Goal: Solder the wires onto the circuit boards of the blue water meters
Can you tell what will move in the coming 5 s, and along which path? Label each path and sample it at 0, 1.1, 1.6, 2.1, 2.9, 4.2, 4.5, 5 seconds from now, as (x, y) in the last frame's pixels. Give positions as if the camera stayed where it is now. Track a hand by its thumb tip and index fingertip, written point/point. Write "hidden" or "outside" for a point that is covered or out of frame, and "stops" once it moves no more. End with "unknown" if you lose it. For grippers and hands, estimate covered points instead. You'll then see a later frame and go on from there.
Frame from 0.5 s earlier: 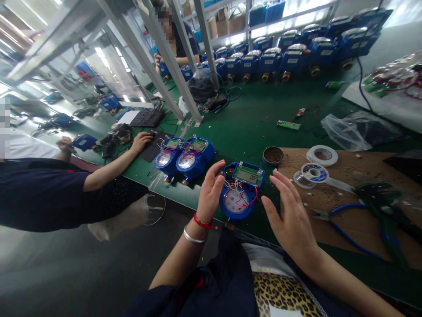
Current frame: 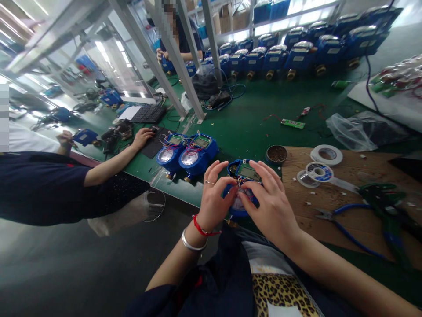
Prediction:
blue water meter with open circuit board: (242, 186) (243, 187) (245, 188) (244, 187) (246, 187) (267, 192) (270, 191) (275, 194)
left hand: (236, 186)/(236, 185) (235, 185)/(235, 184) (237, 190)/(239, 190) (238, 190)/(239, 192) (229, 191)/(228, 170) (256, 175)/(252, 177) (258, 175)/(250, 173) (263, 179)/(254, 179)
right hand: (243, 192)/(241, 188) (251, 184)/(250, 186) (252, 184)/(251, 186) (252, 184)/(251, 186) (256, 198)/(271, 172) (270, 180)/(264, 163) (307, 190)/(307, 168) (397, 236)/outside

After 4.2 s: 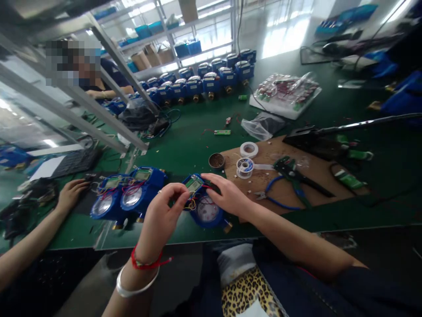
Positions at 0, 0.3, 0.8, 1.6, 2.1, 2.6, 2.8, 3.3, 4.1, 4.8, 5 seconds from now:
blue water meter with open circuit board: (204, 203) (205, 201) (205, 203) (193, 209) (190, 209) (188, 210) (189, 209) (188, 209) (191, 205) (191, 203) (192, 202)
green and black wire stripper: (295, 176) (295, 176) (295, 174) (220, 208) (216, 210) (215, 207) (214, 207) (214, 207) (223, 207) (226, 225) (225, 222)
left hand: (188, 193)/(188, 195) (190, 192)/(188, 191) (192, 194)/(189, 196) (187, 196)/(187, 200) (186, 198)/(185, 200) (185, 199)/(184, 201) (185, 199)/(185, 201) (185, 199)/(184, 200) (180, 203)/(178, 196) (192, 213)/(193, 212) (192, 211)/(195, 211)
right hand: (208, 190)/(199, 177) (230, 188)/(224, 171) (302, 191)/(318, 178) (217, 227)/(210, 227) (209, 226)/(207, 229) (208, 224)/(207, 229) (208, 223)/(207, 229) (207, 225)/(207, 228) (219, 226)/(210, 227) (225, 243)/(221, 246) (223, 241)/(219, 244)

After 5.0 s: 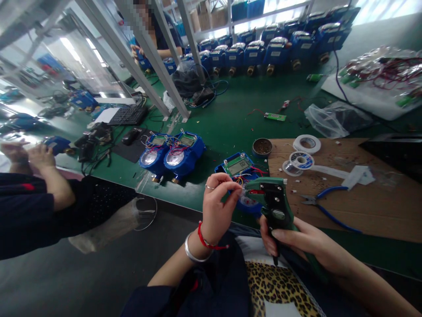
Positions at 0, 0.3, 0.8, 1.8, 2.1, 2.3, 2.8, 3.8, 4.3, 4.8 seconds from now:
blue water meter with open circuit board: (242, 180) (242, 179) (242, 178) (244, 179) (246, 182) stops
green and black wire stripper: (278, 213) (274, 210) (274, 210) (277, 213) (327, 204) (375, 191) (368, 184) (373, 186) stops
left hand: (239, 189)/(242, 189) (240, 189)/(242, 190) (239, 188)/(242, 190) (241, 188)/(242, 190) (239, 189)/(240, 190) (229, 184)/(230, 176) (224, 171)/(225, 162) (240, 175)/(240, 175) (234, 169)/(236, 171) (236, 172)/(239, 173)
right hand: (271, 231)/(261, 231) (268, 228)/(261, 233) (266, 225)/(262, 232) (265, 230)/(264, 236) (307, 218)/(295, 210) (342, 199)/(341, 195) (360, 191)/(377, 170) (272, 172)/(265, 160) (308, 122)/(308, 122) unknown

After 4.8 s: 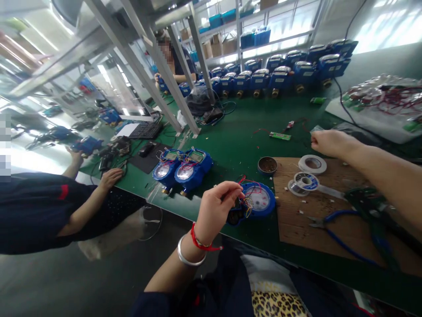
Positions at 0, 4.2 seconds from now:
blue water meter with open circuit board: (193, 169) (143, 174)
blue water meter with open circuit board: (166, 167) (132, 165)
left hand: (240, 191)/(243, 192) (145, 181)/(130, 172)

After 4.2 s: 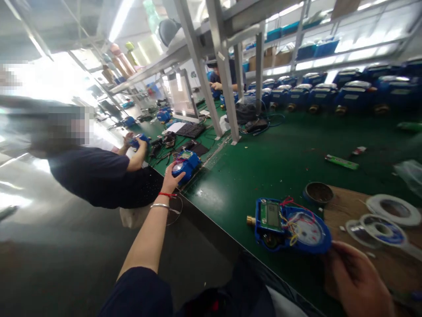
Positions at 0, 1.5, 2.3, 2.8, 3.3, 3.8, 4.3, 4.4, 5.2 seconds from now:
blue water meter with open circuit board: (290, 226) (283, 223) (282, 223) (280, 222) (281, 223) (282, 224) (287, 226) stops
blue water meter with open circuit board: (179, 158) (187, 162) stops
left hand: (184, 173)/(175, 163) (294, 219)/(295, 221) (296, 222)/(298, 225) (292, 222)/(293, 225) (290, 222)/(289, 224) (301, 223)/(302, 215) (295, 217)/(294, 219) (296, 217)/(295, 219) (296, 218)/(296, 222)

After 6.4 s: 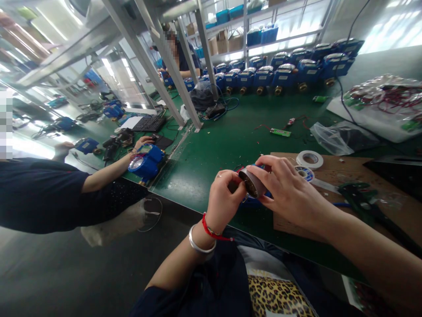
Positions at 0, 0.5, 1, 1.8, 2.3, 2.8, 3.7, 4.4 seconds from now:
blue water meter with open circuit board: (249, 196) (247, 190) (248, 189) (245, 188) (241, 188) (244, 188) (240, 188) (244, 187)
small round tin of flux: (253, 182) (267, 153) (269, 160) stops
left hand: (243, 183)/(243, 187) (238, 183)/(238, 185) (237, 183)/(237, 185) (237, 183)/(237, 184) (235, 185)/(236, 185) (231, 185)/(234, 188) stops
right hand: (260, 189)/(247, 170) (260, 159)/(275, 136) (262, 159)/(271, 140) (248, 193)/(243, 192) (250, 189)/(243, 188) (257, 197)/(253, 185) (250, 191)/(242, 189) (259, 196)/(259, 178)

